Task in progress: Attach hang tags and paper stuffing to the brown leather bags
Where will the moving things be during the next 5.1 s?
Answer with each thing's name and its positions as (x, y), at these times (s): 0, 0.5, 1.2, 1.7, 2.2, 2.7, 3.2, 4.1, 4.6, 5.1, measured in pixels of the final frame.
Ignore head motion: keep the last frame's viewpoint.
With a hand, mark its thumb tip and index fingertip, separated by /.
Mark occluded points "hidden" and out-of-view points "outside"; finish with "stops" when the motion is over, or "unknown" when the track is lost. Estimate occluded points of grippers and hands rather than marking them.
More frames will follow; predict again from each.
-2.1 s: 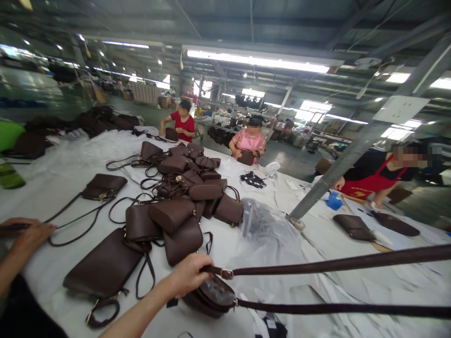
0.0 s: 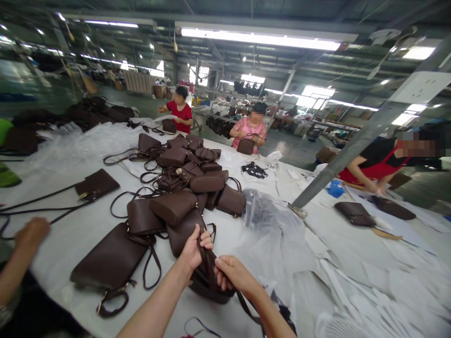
brown leather zip bag with long strap: (211, 282) (214, 281) (222, 291) (228, 285) (232, 285) (230, 285) (232, 283) (231, 286) (223, 290) (206, 294)
white paper strip: hidden hidden hidden (261, 292) (278, 282) (280, 278) (289, 281) (310, 287) (258, 290) (227, 297)
left hand: (200, 222)/(202, 235) (221, 226)/(216, 224) (222, 263)/(213, 270) (220, 249)/(208, 257) (224, 250)/(210, 257) (223, 252)/(209, 261) (223, 250)/(209, 261) (223, 251)/(209, 260) (222, 254)/(211, 261) (216, 268)/(209, 269)
right hand: (216, 258)/(218, 273) (207, 246)/(208, 226) (210, 258)/(210, 241) (279, 310)/(271, 309) (263, 292)/(261, 292) (275, 289)/(269, 286) (280, 288)/(275, 287) (310, 297)/(307, 302) (271, 318)/(261, 306) (244, 288)/(232, 290)

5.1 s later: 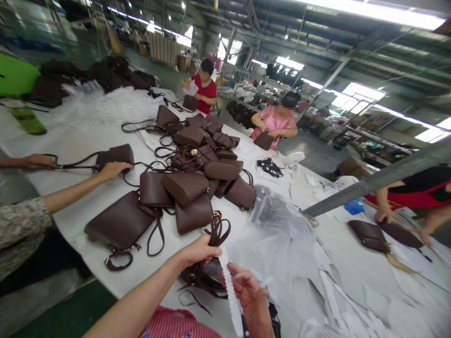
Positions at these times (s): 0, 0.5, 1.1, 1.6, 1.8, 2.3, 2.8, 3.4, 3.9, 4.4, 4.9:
brown leather zip bag with long strap: (208, 277) (212, 279) (213, 280) (210, 277) (211, 278) (217, 277) (216, 275) (220, 276) (223, 277) (223, 275) (227, 272)
white paper strip: (230, 286) (227, 283) (224, 280) (220, 258) (219, 256) (225, 250) (219, 248) (222, 253) (225, 248) (225, 247) (227, 241)
left hand: (221, 255)/(214, 254) (217, 250)/(222, 247) (224, 258)/(224, 228) (215, 235)/(214, 246) (217, 238)/(216, 249) (218, 248)/(220, 249) (217, 241)/(217, 241) (218, 245)/(221, 247) (220, 248)/(224, 250) (219, 247)/(223, 251) (219, 243)/(222, 247)
right hand: (251, 284)/(235, 281) (220, 254)/(221, 269) (227, 241)/(222, 253) (216, 257)/(220, 257) (218, 260)/(219, 253) (224, 256)/(223, 266) (222, 256)/(221, 250) (223, 246)/(222, 255) (223, 244)/(223, 254) (226, 245)/(230, 243) (233, 227)/(231, 232)

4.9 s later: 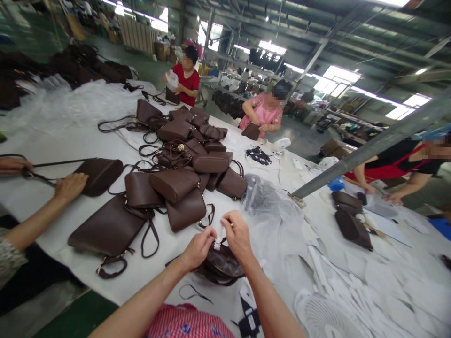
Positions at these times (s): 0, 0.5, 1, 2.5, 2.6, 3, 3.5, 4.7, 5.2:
brown leather zip bag with long strap: (221, 265) (221, 266) (217, 270) (216, 258) (219, 251) (226, 252) (222, 254) (217, 253) (220, 249)
white paper strip: (219, 235) (219, 236) (195, 219) (214, 223) (220, 231) (227, 229) (219, 237) hidden hidden
left hand: (212, 237)/(216, 241) (221, 256)/(215, 258) (211, 226)/(209, 235) (216, 229)/(214, 236) (201, 220)/(204, 222) (217, 257)/(227, 251) (216, 252)/(219, 255) (217, 262)/(216, 266) (220, 258)/(219, 261)
right hand: (224, 220)/(223, 226) (223, 226)/(219, 223) (218, 242)/(217, 243) (222, 242)/(217, 238) (224, 240)/(223, 240) (226, 239)/(229, 241) (224, 251)/(216, 248) (214, 258)/(208, 257) (233, 252)/(230, 251)

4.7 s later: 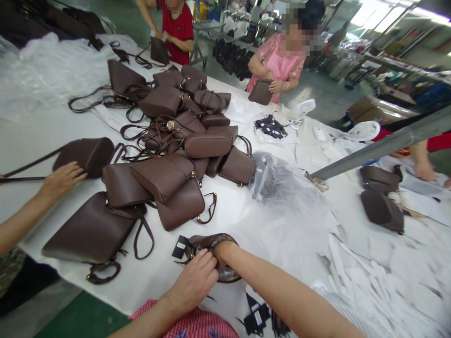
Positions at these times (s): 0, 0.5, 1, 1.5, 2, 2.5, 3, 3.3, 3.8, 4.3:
brown leather zip bag with long strap: (217, 258) (219, 258) (226, 267) (228, 279) (221, 268) (222, 270) (228, 280) (219, 274) (213, 275) (209, 288)
left hand: (216, 275)/(215, 278) (218, 272)/(218, 273) (215, 279)/(218, 280) (214, 241)/(213, 226) (196, 245)/(194, 242) (195, 237)/(192, 239) (218, 276)/(223, 268) (235, 293)/(242, 292) (232, 301)/(232, 299) (230, 311)/(229, 307)
right hand: (214, 262)/(207, 259) (236, 262)/(232, 258) (231, 261)/(221, 247) (228, 263)/(219, 241) (253, 267)/(249, 263) (254, 270)/(253, 265) (248, 276)/(249, 272) (246, 297)/(244, 280) (232, 296)/(232, 282) (229, 306)/(230, 298)

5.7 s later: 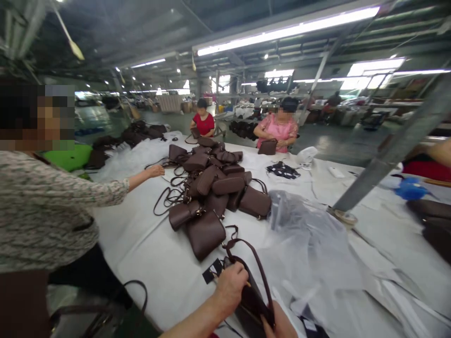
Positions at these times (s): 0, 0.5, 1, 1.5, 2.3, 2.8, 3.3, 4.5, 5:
brown leather zip bag with long strap: (248, 305) (252, 299) (249, 294) (254, 301) (254, 298) (248, 297) (249, 300) (257, 301) (261, 301)
left hand: (242, 278)/(245, 281) (228, 265)/(230, 269) (239, 273)/(240, 271) (240, 283)/(242, 276) (238, 274)/(244, 271) (238, 278)/(240, 276) (248, 279)/(247, 272) (247, 293)/(247, 298) (246, 297)/(262, 290)
right hand: (260, 311)/(261, 307) (279, 321)/(279, 317) (264, 298)/(255, 270) (246, 283)/(246, 287) (281, 297)/(280, 302) (265, 299)/(263, 299) (252, 283)/(246, 280) unknown

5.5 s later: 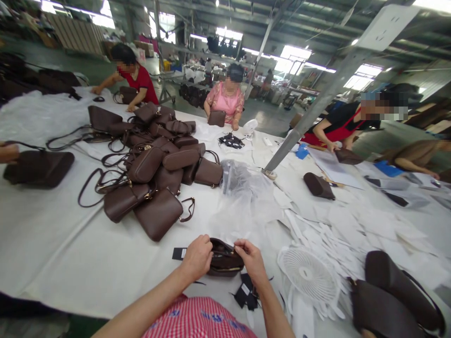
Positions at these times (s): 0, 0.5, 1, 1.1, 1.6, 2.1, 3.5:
left hand: (210, 252)/(211, 255) (212, 251)/(216, 253) (227, 243)/(226, 244) (227, 244)/(227, 246) (227, 245)/(226, 247) (215, 238)/(216, 240) (200, 259)/(197, 263)
right hand: (235, 246)/(234, 245) (227, 247)/(224, 245) (233, 243)/(232, 234) (244, 245)/(242, 235) (237, 250)/(229, 244) (229, 250)/(225, 241) (236, 255)/(231, 254)

